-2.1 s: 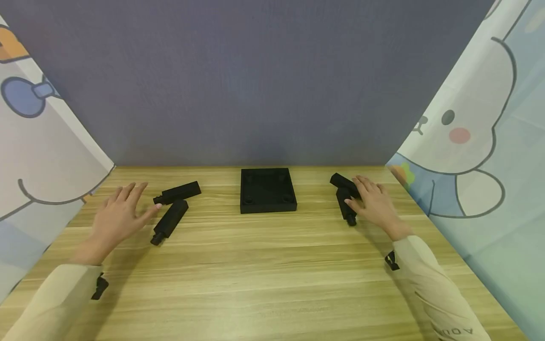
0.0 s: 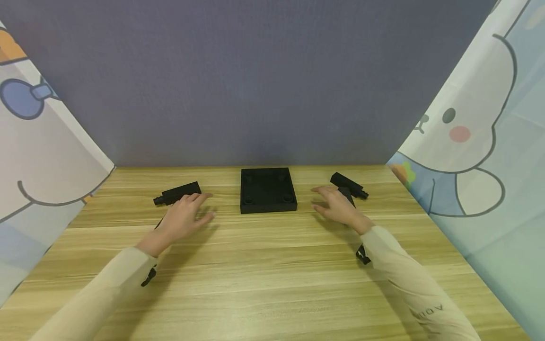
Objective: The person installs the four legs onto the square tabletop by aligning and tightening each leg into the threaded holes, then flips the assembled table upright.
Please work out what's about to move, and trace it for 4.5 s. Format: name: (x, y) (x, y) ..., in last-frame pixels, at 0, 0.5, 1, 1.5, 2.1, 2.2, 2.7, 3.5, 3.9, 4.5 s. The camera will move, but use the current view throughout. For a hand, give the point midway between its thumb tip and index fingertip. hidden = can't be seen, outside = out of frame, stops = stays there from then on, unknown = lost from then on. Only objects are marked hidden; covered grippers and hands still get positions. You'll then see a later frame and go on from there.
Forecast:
left hand: (209, 207) (225, 206) (236, 203) (244, 199) (246, 202) (247, 202) (247, 203) (246, 207) (245, 211) (245, 217)
right hand: (313, 200) (301, 199) (292, 196) (290, 196) (288, 199) (287, 200) (287, 200) (288, 205) (289, 208) (289, 215)

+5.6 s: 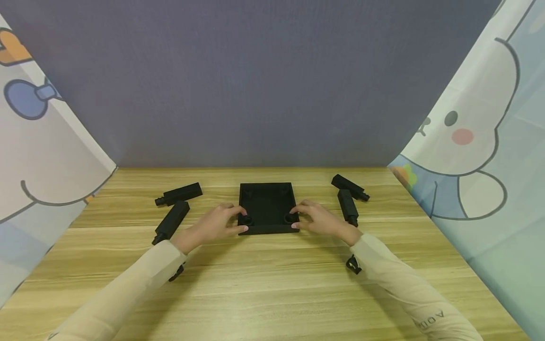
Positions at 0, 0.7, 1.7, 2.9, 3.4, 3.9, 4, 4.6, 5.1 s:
right hand: (291, 223) (292, 221) (320, 199) (346, 193) stops

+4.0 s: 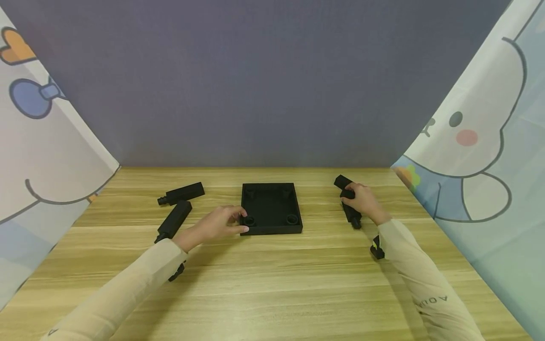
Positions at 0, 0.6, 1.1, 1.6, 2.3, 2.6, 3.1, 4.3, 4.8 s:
black table leg: (352, 208) (351, 209) (353, 208) (353, 207) (351, 204) (350, 201) (342, 196) (316, 185) (305, 180)
right hand: (347, 194) (345, 195) (347, 193) (348, 192) (347, 189) (345, 186) (341, 181) (317, 171) (306, 165)

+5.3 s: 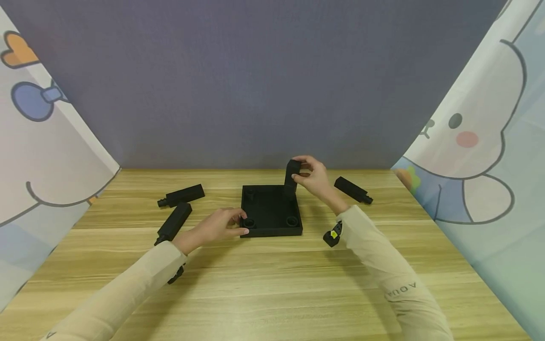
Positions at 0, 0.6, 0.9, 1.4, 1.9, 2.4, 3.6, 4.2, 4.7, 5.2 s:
black table leg: (291, 180) (277, 181) (269, 179) (262, 174) (255, 173) (252, 176) stops
right hand: (293, 168) (276, 168) (268, 165) (259, 160) (253, 160) (249, 164) stops

